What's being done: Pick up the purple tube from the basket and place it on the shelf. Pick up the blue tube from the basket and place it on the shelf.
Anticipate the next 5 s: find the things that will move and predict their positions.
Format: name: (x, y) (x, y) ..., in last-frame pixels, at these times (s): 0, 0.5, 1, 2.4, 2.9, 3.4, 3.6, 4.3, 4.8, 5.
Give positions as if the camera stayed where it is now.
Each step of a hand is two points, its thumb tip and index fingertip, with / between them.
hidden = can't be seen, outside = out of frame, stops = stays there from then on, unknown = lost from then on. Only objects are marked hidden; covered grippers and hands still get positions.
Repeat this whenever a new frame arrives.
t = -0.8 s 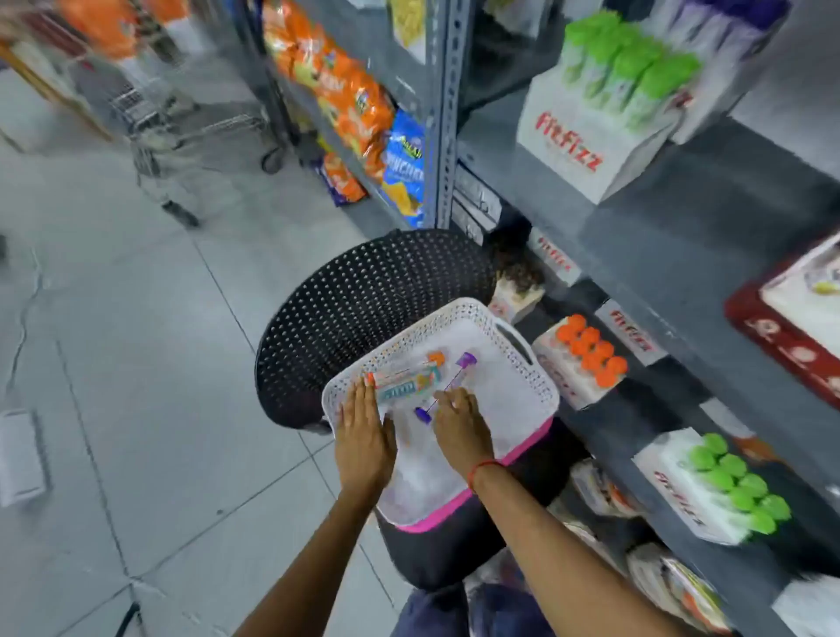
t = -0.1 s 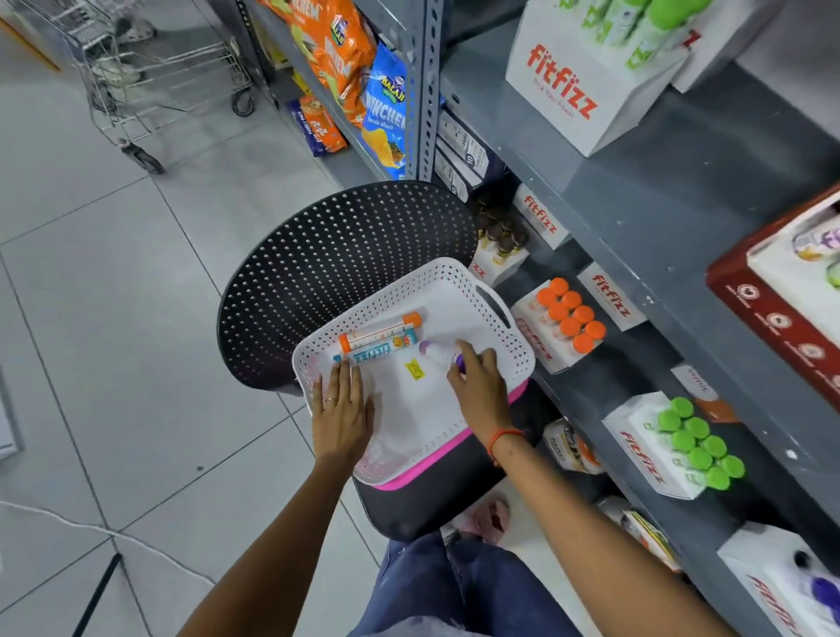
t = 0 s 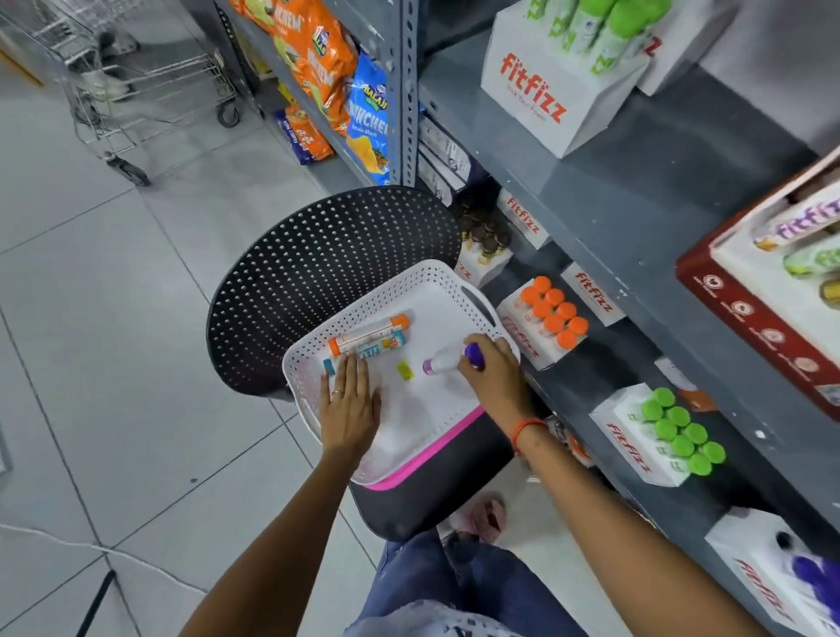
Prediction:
purple-capped tube: (453, 360) (797, 405) outside outside outside stops
blue-capped tube: (369, 349) (369, 349) (369, 349) (369, 349) (369, 349) (369, 349) (369, 349) (388, 366) (611, 334) (783, 351)
left hand: (376, 385)/(355, 367) (650, 323)/(629, 266) (757, 360)/(682, 282) (741, 356)/(689, 282) (748, 357)/(692, 280) (404, 365)/(368, 335) (336, 393)/(302, 372) (332, 405)/(300, 379) (520, 303)/(497, 265) (661, 293)/(617, 241)
right hand: (465, 360)/(466, 342) (812, 402)/(839, 355) outside outside outside (458, 337)/(460, 318) (383, 370)/(376, 350) (384, 388)/(370, 371) (611, 346)/(613, 333) outside

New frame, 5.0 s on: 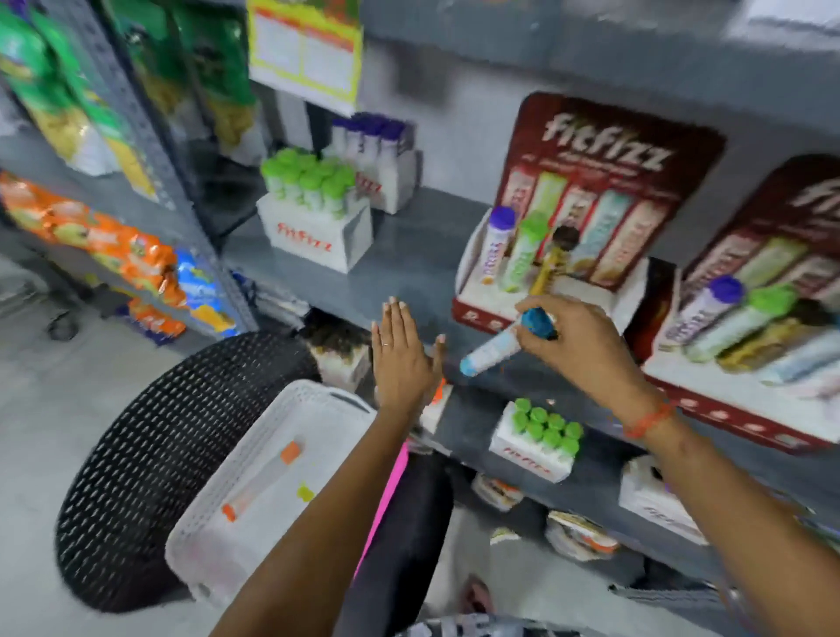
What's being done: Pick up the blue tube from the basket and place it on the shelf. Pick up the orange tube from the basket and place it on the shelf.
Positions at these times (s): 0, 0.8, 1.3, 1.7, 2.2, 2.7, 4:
blue-capped tube: (505, 344) (576, 279) (575, 275) stops
orange-capped tube: (261, 481) (261, 481) (261, 481) (261, 481) (261, 481) (261, 481) (269, 458)
left hand: (438, 338)/(400, 315) (474, 339)/(427, 303) (475, 339)/(427, 304) (476, 339)/(428, 305) (477, 339)/(428, 304) (379, 370)/(346, 342) (229, 562)/(181, 547)
right hand: (517, 333)/(518, 310) (592, 265)/(595, 231) (587, 259)/(602, 230) (585, 262)/(598, 227) (597, 263)/(593, 222) (431, 311)/(433, 286) (270, 468)/(256, 450)

